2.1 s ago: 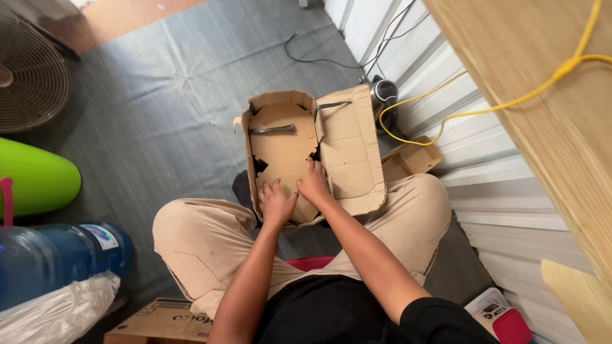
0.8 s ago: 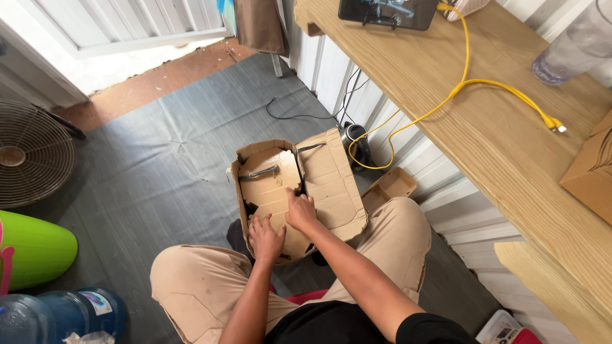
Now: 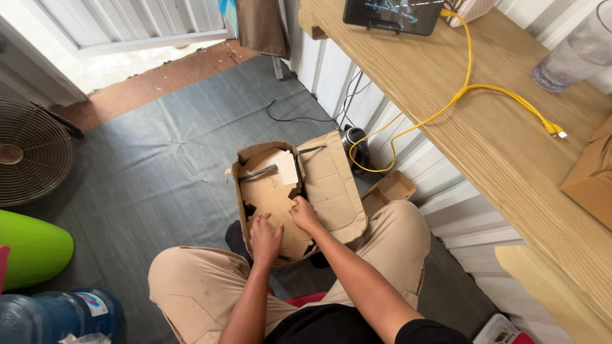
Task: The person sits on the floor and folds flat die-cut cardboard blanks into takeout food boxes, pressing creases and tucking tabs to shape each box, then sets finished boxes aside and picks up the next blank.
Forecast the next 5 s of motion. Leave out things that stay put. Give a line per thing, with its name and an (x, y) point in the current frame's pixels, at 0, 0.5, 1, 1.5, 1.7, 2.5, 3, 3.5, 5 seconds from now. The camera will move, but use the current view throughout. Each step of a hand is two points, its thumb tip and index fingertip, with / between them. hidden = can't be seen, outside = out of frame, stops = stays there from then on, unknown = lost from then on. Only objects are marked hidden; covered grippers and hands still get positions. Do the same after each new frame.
flat die-cut brown cardboard box blank: (274, 203) (279, 196) (278, 199) (282, 201) (281, 199) (283, 197) (283, 191) (329, 193) (259, 209)
left hand: (283, 223)/(269, 211) (272, 216)/(255, 206) (282, 221)/(260, 207) (287, 223)/(269, 210) (287, 222)/(270, 209) (287, 220)/(270, 208) (275, 211)/(262, 201) (296, 237)/(292, 223) (244, 223)/(228, 210)
right hand: (284, 205)/(291, 197) (293, 191)/(295, 191) (293, 207)/(296, 195) (289, 214)/(299, 194) (289, 214)/(300, 196) (288, 206)/(301, 194) (287, 196)/(290, 188) (350, 211)/(347, 202) (292, 210)/(288, 194)

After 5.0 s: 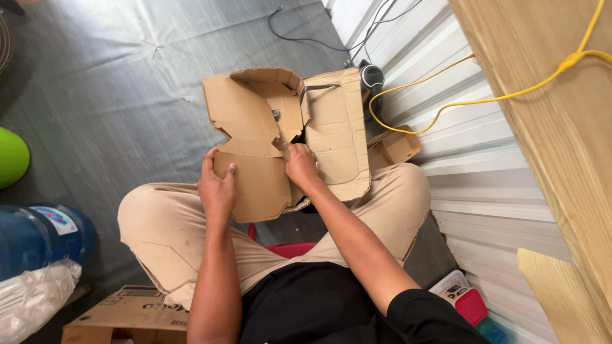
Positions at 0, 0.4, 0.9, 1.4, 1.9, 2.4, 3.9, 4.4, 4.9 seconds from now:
flat die-cut brown cardboard box blank: (251, 149) (250, 144) (291, 137) (305, 161) (293, 136) (306, 155) (301, 205) (320, 165) (331, 167)
left hand: (233, 164)/(216, 148) (229, 158)/(212, 142) (258, 165)/(248, 145) (281, 177)/(270, 170) (273, 170)/(261, 171) (274, 167)/(267, 153) (286, 199)/(281, 193) (253, 181)/(224, 161) (257, 168)/(253, 151)
right hand: (287, 155)/(284, 136) (283, 144)/(291, 127) (322, 159)/(334, 134) (324, 180)/(324, 171) (321, 157)/(325, 150) (310, 164)/(327, 143) (382, 180)/(370, 156) (380, 157)/(380, 148) (405, 166)/(403, 147)

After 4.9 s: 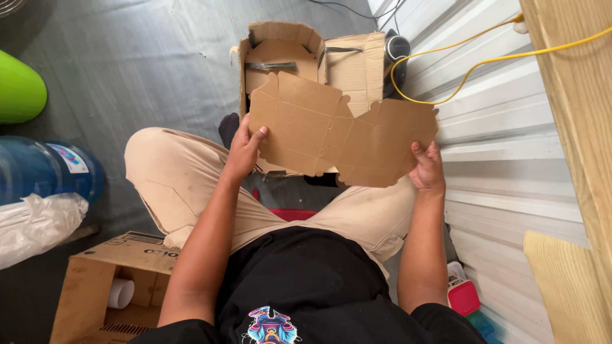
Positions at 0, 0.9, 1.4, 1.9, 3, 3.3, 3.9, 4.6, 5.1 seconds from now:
flat die-cut brown cardboard box blank: (339, 137) (323, 142) (320, 142) (317, 146) (318, 148) (317, 141) (321, 145) (324, 141) (326, 155)
left hand: (264, 128)/(263, 111) (253, 138)/(249, 133) (253, 141)/(247, 139) (252, 147)/(244, 141) (251, 151)/(242, 149) (242, 133)/(249, 137) (248, 148)/(259, 146) (256, 145)/(263, 144) (309, 170)/(309, 168)
right hand: (416, 144)/(417, 125) (391, 138)/(389, 124) (385, 137)/(383, 126) (374, 137)/(374, 128) (374, 137)/(374, 127) (378, 135)/(378, 125) (378, 134)/(379, 124) (379, 129)/(384, 118) (309, 189)/(313, 155)

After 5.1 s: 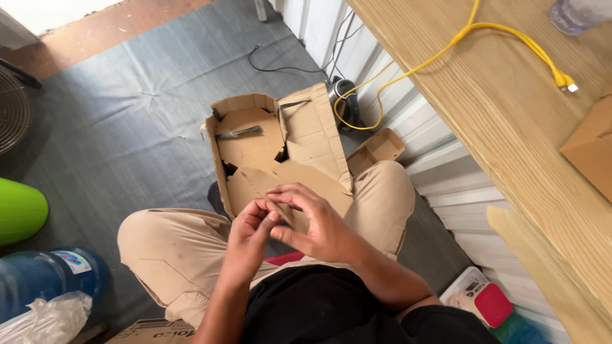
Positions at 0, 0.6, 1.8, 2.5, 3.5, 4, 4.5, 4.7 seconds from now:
flat die-cut brown cardboard box blank: (287, 196) (239, 185) (248, 199) stops
left hand: (278, 213)/(278, 211) (308, 191)/(302, 188) (308, 208)/(306, 208) (306, 209)/(305, 204) (313, 208)/(306, 209) stops
right hand: (276, 230)/(273, 199) (314, 188)/(313, 187) (318, 209)/(320, 210) (320, 205)/(315, 203) (318, 205)/(318, 206) stops

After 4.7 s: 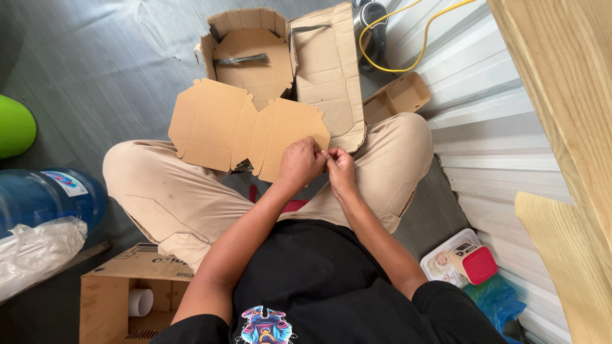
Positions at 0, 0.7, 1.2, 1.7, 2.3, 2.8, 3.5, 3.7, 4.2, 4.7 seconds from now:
flat die-cut brown cardboard box blank: (251, 134) (253, 134) (253, 134) (253, 135) (252, 138) (287, 132) (313, 117) (314, 119) (328, 122) (329, 125)
left hand: (323, 152)/(314, 152) (320, 156)/(312, 158) (321, 159)/(313, 163) (283, 111)/(283, 114) (287, 84)/(286, 86) (208, 98)/(194, 85) (232, 115)/(229, 112) (238, 113)/(230, 110) (244, 118)/(251, 111) (245, 124)/(252, 118)
right hand: (323, 151)/(325, 155) (325, 151)/(326, 154) (324, 149)/(325, 153) (325, 149)/(325, 152) (321, 155)/(324, 151) (353, 145)/(353, 140) (395, 122)/(398, 111) (398, 122)/(400, 111) (418, 120)/(420, 111) (417, 124)/(417, 117)

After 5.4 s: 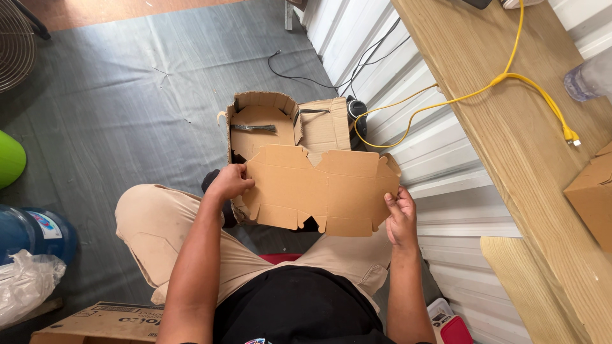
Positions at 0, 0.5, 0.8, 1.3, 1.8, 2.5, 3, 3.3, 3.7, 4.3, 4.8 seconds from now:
flat die-cut brown cardboard box blank: (315, 191) (317, 191) (331, 184) (334, 183) (336, 183) (334, 184) (332, 179) (337, 170) (327, 180) (312, 186) (302, 200)
left hand: (249, 183)/(249, 181) (256, 180)/(258, 175) (257, 169)/(258, 169) (253, 159)/(254, 166) (249, 158)/(255, 163) (266, 167)/(273, 158) (277, 181)/(279, 171) (283, 185)/(285, 170) (245, 152)/(256, 151) (271, 172)/(252, 148) (273, 179)/(256, 151)
right hand: (389, 194)/(388, 187) (393, 195)/(392, 188) (406, 190)/(406, 184) (403, 193)/(403, 187) (405, 195)/(406, 189) (394, 196)/(393, 187) (394, 195)/(393, 185) (399, 194)/(398, 183) (399, 194)/(399, 187) (380, 197)/(380, 187) (368, 195)/(365, 186)

